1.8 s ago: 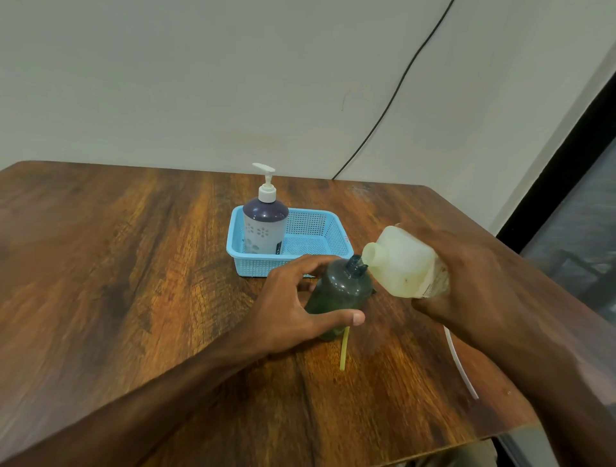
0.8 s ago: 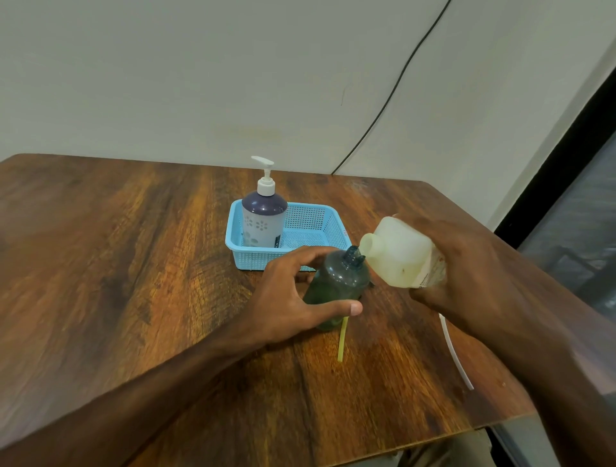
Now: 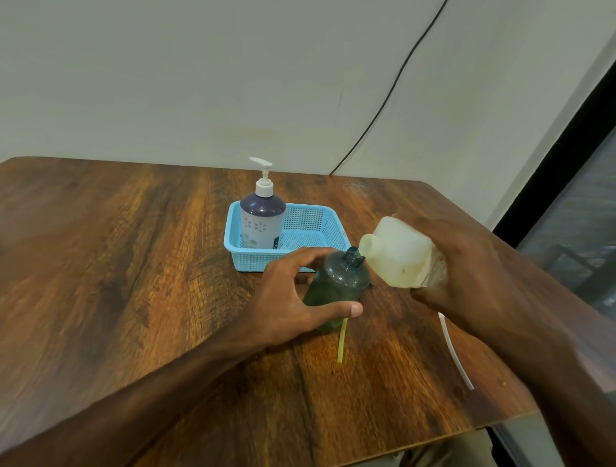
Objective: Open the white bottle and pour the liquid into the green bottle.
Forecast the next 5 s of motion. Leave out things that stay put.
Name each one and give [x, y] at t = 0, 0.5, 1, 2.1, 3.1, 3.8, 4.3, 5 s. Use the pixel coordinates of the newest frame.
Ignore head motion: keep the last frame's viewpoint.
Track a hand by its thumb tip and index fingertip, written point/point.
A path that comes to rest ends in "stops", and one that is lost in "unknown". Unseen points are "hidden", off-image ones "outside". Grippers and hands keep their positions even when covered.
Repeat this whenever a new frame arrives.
right hand: [403, 289]/[401, 221] [404, 291]/[401, 221] [403, 289]/[398, 219] [399, 282]/[396, 217] [400, 279]/[394, 215] stops

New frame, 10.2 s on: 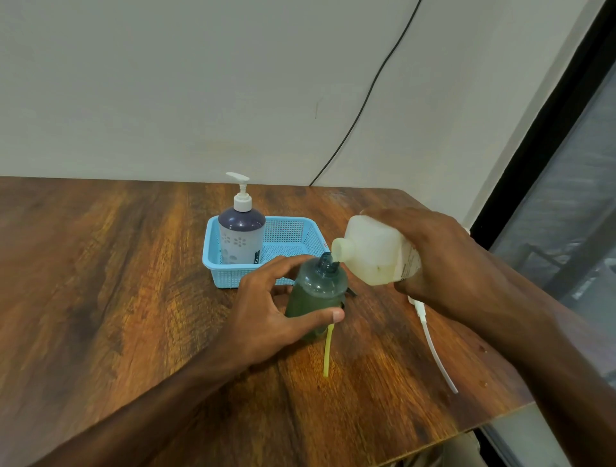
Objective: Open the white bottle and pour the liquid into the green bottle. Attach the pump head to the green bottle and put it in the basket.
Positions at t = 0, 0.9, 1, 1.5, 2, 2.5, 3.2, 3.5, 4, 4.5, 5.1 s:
white translucent bottle: [377, 251] [378, 250] [378, 250] [379, 251] [376, 257] [391, 275] [403, 271] stops
green bottle: [318, 293] [318, 292] [318, 292] [318, 292] [317, 292] [309, 292] [303, 291] stops
green pump head with yellow tube: [330, 331] [330, 331] [330, 331] [330, 331] [330, 331] [330, 331] [330, 331] [342, 303] [331, 330] [359, 185] [328, 188]
left hand: [340, 315]/[323, 259] [342, 313]/[324, 257] [341, 314]/[325, 257] [340, 312]/[324, 257] [339, 315]/[323, 258] [329, 309]/[311, 258] [325, 307]/[304, 260] [325, 307]/[304, 261] [324, 308]/[298, 257] stops
right hand: [381, 278]/[372, 212] [383, 279]/[372, 212] [383, 277]/[373, 213] [381, 278]/[373, 212] [366, 294]/[369, 234] [367, 288]/[400, 252] [415, 298]/[465, 267] [333, 303]/[336, 286] [326, 293]/[327, 288] [361, 173]/[384, 147] [333, 178]/[347, 155]

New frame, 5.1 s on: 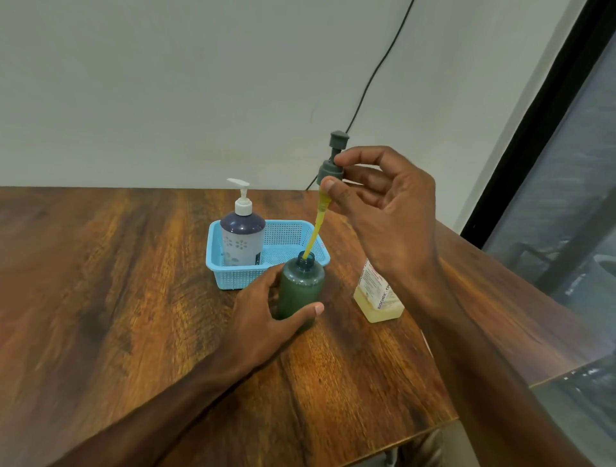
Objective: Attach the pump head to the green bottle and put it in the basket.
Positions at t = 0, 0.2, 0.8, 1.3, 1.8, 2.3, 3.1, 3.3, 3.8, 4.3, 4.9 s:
green bottle: [300, 289] [301, 289] [309, 294] [315, 299] stops
green pump head with yellow tube: [325, 193] [315, 214] [325, 249] [334, 246] stops
left hand: [322, 307]/[298, 260] [323, 308]/[301, 261] [332, 306]/[316, 256] [350, 261]/[332, 242] [347, 262]/[349, 251] [339, 259]/[333, 245] [325, 268]/[336, 245] [351, 260]/[349, 242] [325, 265]/[327, 238] [338, 264]/[323, 239] [344, 260]/[333, 237]
right hand: [329, 184]/[342, 163] [313, 217]/[324, 197] [315, 272]/[335, 241] [321, 280]/[322, 260] stops

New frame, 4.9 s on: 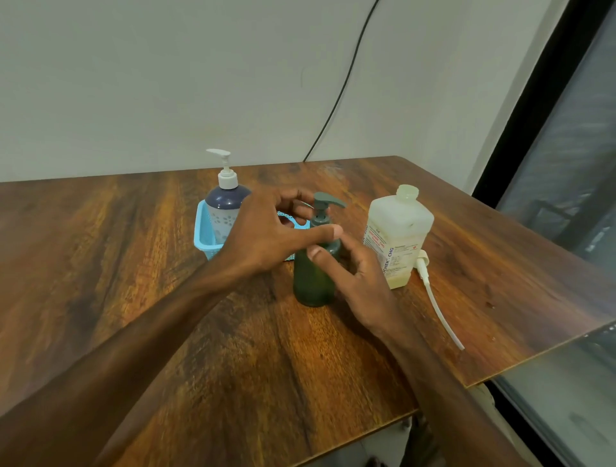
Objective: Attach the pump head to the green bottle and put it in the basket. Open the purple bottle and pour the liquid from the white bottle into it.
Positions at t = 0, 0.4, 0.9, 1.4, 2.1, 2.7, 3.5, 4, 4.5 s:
green bottle: [314, 273] [315, 272] [317, 269] [319, 267] [313, 262] [279, 197] stops
green pump head with yellow tube: [321, 213] [322, 214] [322, 215] [325, 214] [322, 212] [288, 156] [286, 171] stops
purple bottle with white label: [225, 210] [225, 210] [225, 210] [225, 210] [225, 210] [225, 210] [225, 210] [223, 212] [288, 233]
white pump head with straight tube: [227, 173] [227, 173] [227, 173] [227, 173] [227, 173] [227, 173] [227, 173] [226, 174] [298, 173]
left hand: [337, 227]/[325, 203] [337, 231]/[324, 208] [335, 231]/[324, 216] [332, 232]/[333, 222] [285, 238]/[286, 225] [260, 249]/[269, 223] [258, 245]/[249, 222] [241, 248]/[213, 213] [292, 276]/[252, 205]
right hand: [315, 250]/[313, 228] [314, 252]/[312, 230] [300, 271]/[314, 232] [301, 276]/[315, 231] [294, 267]/[316, 226] [265, 198]/[289, 179] [267, 204]/[298, 173] [202, 213]/[231, 184] [267, 222]/[296, 176]

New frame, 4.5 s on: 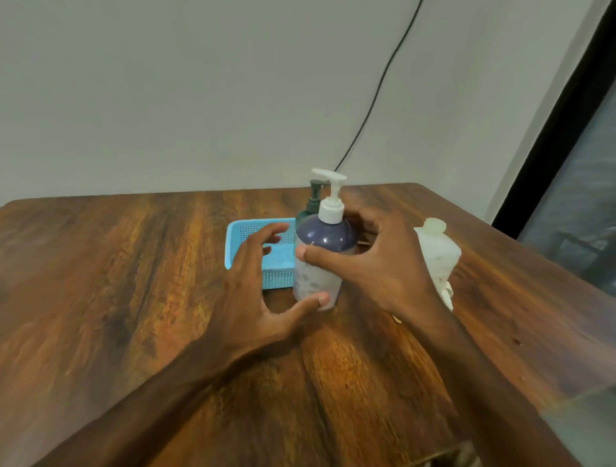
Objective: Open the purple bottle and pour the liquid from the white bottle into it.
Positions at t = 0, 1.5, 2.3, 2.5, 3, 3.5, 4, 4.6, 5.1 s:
purple bottle with white label: [321, 261] [338, 311] [340, 310] [344, 311] [344, 315] [337, 307] stops
white pump head with straight tube: [332, 204] [347, 263] [349, 261] [355, 259] [353, 263] [346, 257] [345, 257] [352, 242] [390, 174]
left hand: [321, 302]/[284, 231] [340, 330]/[353, 272] [357, 322]/[353, 249] [354, 321]/[355, 243] [362, 322]/[360, 249] [358, 316]/[351, 241] [354, 313]/[354, 252] stops
right hand: [302, 250]/[330, 207] [335, 279]/[351, 244] [348, 272]/[355, 231] [342, 270]/[358, 242] [344, 277]/[358, 254] [342, 274]/[354, 245] [330, 277]/[349, 237] [351, 256]/[363, 233] [398, 169]/[412, 146]

